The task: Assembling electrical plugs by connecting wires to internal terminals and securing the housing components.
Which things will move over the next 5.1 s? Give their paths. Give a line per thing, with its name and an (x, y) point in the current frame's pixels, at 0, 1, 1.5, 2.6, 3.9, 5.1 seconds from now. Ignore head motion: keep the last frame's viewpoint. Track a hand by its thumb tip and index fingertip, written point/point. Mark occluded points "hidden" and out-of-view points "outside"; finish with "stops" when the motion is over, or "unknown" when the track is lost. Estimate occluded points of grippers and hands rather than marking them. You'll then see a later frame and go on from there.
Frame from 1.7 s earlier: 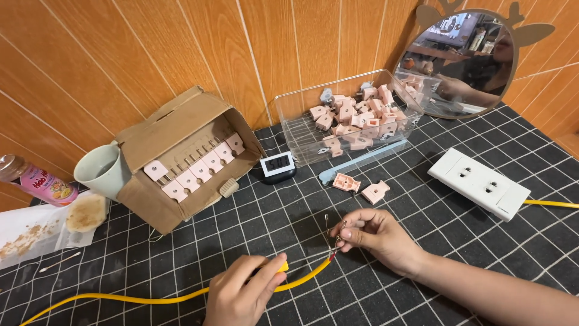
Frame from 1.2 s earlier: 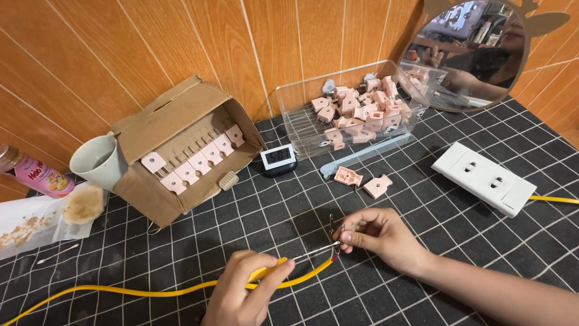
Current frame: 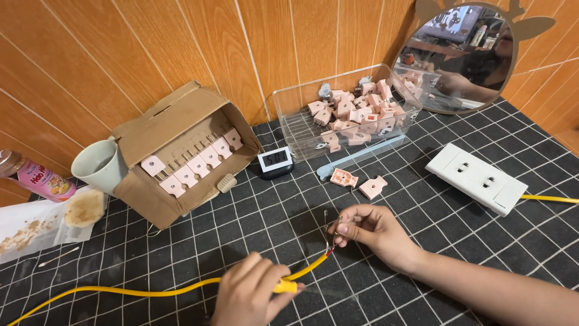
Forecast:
yellow-handled screwdriver: (295, 287) (303, 284) (307, 291) (314, 301) (282, 267) (274, 263)
yellow electrical cable: (176, 292) (175, 292) (173, 294) (171, 307) (173, 302) (173, 299)
metal plug prong: (339, 221) (332, 203) stops
metal plug prong: (326, 222) (326, 236) (327, 245) (331, 250) (335, 241) (336, 237)
left hand: (303, 290)/(288, 274) (304, 288)/(293, 279) (304, 290)/(297, 284) (309, 299)/(311, 288) (271, 282)/(287, 258) (271, 275)/(270, 257)
right hand: (339, 229)/(334, 228) (344, 221)/(335, 204) (339, 241)/(322, 222) (333, 254)/(327, 252) (336, 242)/(334, 246) (336, 239)/(331, 242)

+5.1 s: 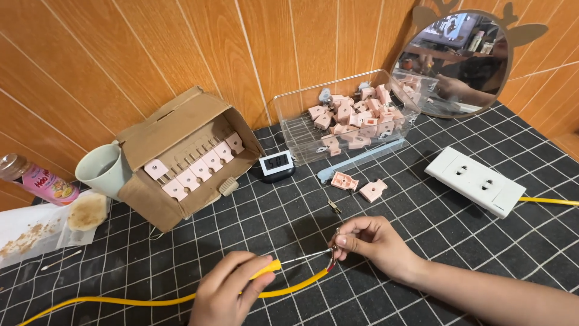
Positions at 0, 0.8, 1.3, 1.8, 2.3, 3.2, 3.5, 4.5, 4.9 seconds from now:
yellow-handled screwdriver: (276, 265) (281, 270) (275, 260) (293, 292) (285, 278) (310, 322) stops
yellow electrical cable: (176, 301) (179, 300) (177, 301) (174, 303) (169, 301) (170, 290) stops
metal plug prong: (337, 239) (335, 239) (334, 236) (337, 232) (340, 226) (330, 318) (326, 314) (325, 301) (325, 300)
pink plug housing half: (373, 189) (373, 189) (373, 189) (373, 189) (373, 189) (373, 189) (367, 207) (336, 298) (337, 298)
left hand: (273, 277)/(272, 260) (275, 279)/(276, 262) (273, 268)/(275, 253) (288, 286)/(285, 279) (285, 274)/(278, 266) (316, 311)/(315, 316) (315, 306)/(314, 314) (307, 305)/(319, 301) (304, 297)/(317, 297)
right hand: (337, 242)/(332, 244) (338, 242)/(333, 242) (336, 237)/(332, 238) (340, 230)/(340, 232) (347, 224)/(340, 226) (354, 227)/(340, 217) (365, 199)/(362, 177) (322, 317)/(336, 321) (322, 311)/(340, 313)

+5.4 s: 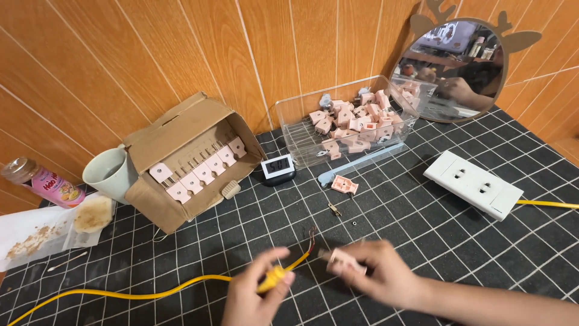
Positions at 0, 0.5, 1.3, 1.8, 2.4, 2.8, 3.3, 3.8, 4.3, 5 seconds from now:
yellow-handled screwdriver: (279, 273) (289, 268) (291, 268) (297, 271) (299, 269) (295, 274) (303, 274) (283, 276) (291, 319) (297, 321)
metal plug prong: (335, 210) (335, 210) (335, 210) (335, 210) (335, 210) (335, 210) (335, 210) (321, 215) (316, 290) (321, 292)
metal plug prong: (327, 256) (345, 218) (336, 228) (332, 232) (329, 234) (329, 235) (329, 239) (328, 243) (328, 248) (321, 283)
pink plug housing half: (347, 263) (359, 226) (351, 235) (346, 239) (344, 241) (344, 242) (360, 207) (352, 218) (339, 261) (333, 293)
left hand: (292, 278)/(288, 251) (288, 279)/(288, 264) (287, 277)/(288, 263) (304, 299)/(306, 271) (299, 292)/(299, 274) (302, 295)/(296, 270) (309, 283)/(310, 279) (298, 271)/(288, 283) (302, 294)/(307, 286) (287, 306)/(316, 293)
right hand: (333, 271)/(323, 261) (344, 230)/(336, 220) (340, 240)/(334, 226) (335, 245)/(330, 230) (334, 247)/(329, 235) (335, 248)/(329, 235) (356, 199)/(342, 209) (352, 215)/(335, 219) (334, 257)/(321, 276) (325, 297)/(336, 312)

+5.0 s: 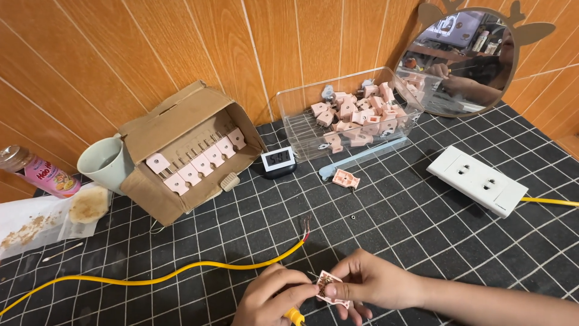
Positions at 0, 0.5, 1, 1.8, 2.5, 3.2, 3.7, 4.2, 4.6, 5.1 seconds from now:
yellow-handled screwdriver: (296, 317) (268, 248) (284, 255) (286, 263) (294, 274) (296, 268) (302, 266) (300, 262) (301, 263) (291, 256)
metal plug prong: (321, 288) (331, 231) (334, 222) (328, 226) (329, 228) (331, 224) (367, 165) (360, 171) (361, 169) (334, 222)
metal plug prong: (320, 278) (338, 227) (340, 220) (334, 224) (334, 226) (337, 222) (376, 162) (370, 169) (369, 166) (342, 219)
pink plug housing half: (333, 289) (339, 236) (342, 227) (341, 232) (341, 233) (344, 230) (374, 171) (368, 179) (368, 177) (343, 232)
pink plug housing half: (346, 179) (346, 179) (346, 179) (346, 179) (346, 179) (346, 179) (344, 180) (340, 182) (346, 172) (309, 233)
left hand: (286, 301)/(316, 289) (272, 261)/(262, 254) (283, 272)/(284, 253) (297, 273)/(287, 269) (299, 283)/(298, 281) (298, 273)/(299, 271) (294, 277)/(306, 276) (293, 272)/(302, 268) (292, 278)/(302, 268) (307, 276)/(295, 247)
right hand: (325, 293)/(335, 308) (335, 240)/(331, 252) (337, 234)/(333, 247) (333, 242)/(331, 245) (334, 242)/(334, 250) (336, 238)/(338, 248) (372, 170)/(360, 172) (366, 177)/(355, 183) (369, 174)/(355, 175) (343, 232)/(322, 235)

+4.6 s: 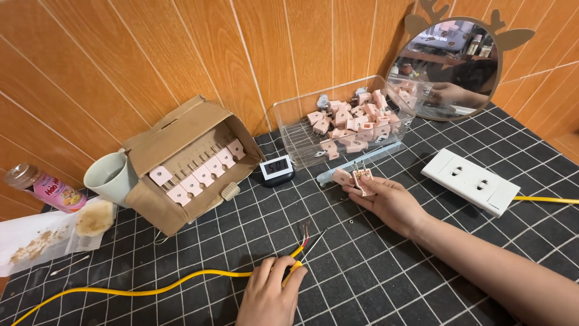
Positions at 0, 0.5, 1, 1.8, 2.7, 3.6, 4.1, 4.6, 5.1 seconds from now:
yellow-handled screwdriver: (298, 264) (283, 255) (266, 245) stops
metal plug prong: (356, 174) (332, 226) (322, 260) (318, 257) hidden hidden hidden hidden hidden
metal plug prong: (365, 171) (339, 222) (328, 254) (325, 251) hidden hidden hidden hidden hidden
pink plug housing half: (364, 181) (341, 236) (333, 266) (327, 262) (320, 276) (325, 307) (338, 225) (328, 251) (315, 271)
pink plug housing half: (343, 177) (308, 238) (306, 265) (293, 264) (315, 275) (322, 304) (336, 222) (326, 248) (310, 272)
small dark screw: hidden (341, 199) (341, 199) (341, 199) (341, 199) hidden hidden hidden (311, 278)
left hand: (293, 283)/(303, 272) (307, 280)/(294, 252) (310, 284)/(304, 269) (297, 279)/(289, 267) (321, 292)/(318, 276) (284, 271)/(286, 249) (314, 295)/(324, 278) (310, 293)/(310, 286) (308, 284)/(308, 278)
right hand: (364, 179)/(352, 180) (341, 236)/(321, 240) (330, 266)/(316, 275) (323, 266)/(318, 278) (321, 281)/(300, 274) (326, 311)/(313, 302) (341, 220)/(324, 228) (327, 254)/(317, 248) (314, 293)/(303, 269)

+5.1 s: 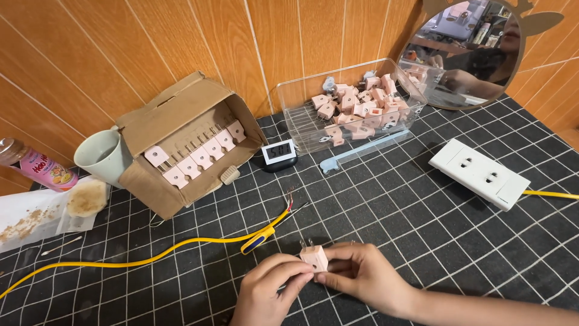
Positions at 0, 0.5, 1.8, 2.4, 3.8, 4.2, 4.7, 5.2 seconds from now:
yellow-handled screwdriver: (269, 232) (269, 232) (269, 232) (269, 232) (282, 276) (295, 269) (297, 271) (291, 267)
pink plug housing half: (318, 259) (310, 267) (320, 289) (332, 241) (336, 218) (335, 220) (335, 224) (332, 229)
pink plug housing half: (313, 260) (305, 268) (315, 291) (330, 243) (336, 222) (334, 223) (330, 226) (327, 231)
small dark screw: (314, 266) hidden hidden (334, 245) (337, 223) (334, 227) (331, 231) (326, 235)
left hand: (311, 272)/(311, 267) (313, 276)/(305, 254) (324, 300)/(317, 275) (290, 258)/(281, 237) (283, 283)/(278, 271) (295, 277)/(295, 271) (284, 294)/(300, 287) (297, 279)/(290, 257)
right hand: (316, 281)/(305, 256) (317, 295)/(310, 235) (323, 283)/(319, 286) (330, 265)/(322, 237) (336, 237)/(336, 225) (333, 240)/(338, 230) (332, 243)/(337, 232) (328, 244)/(334, 237)

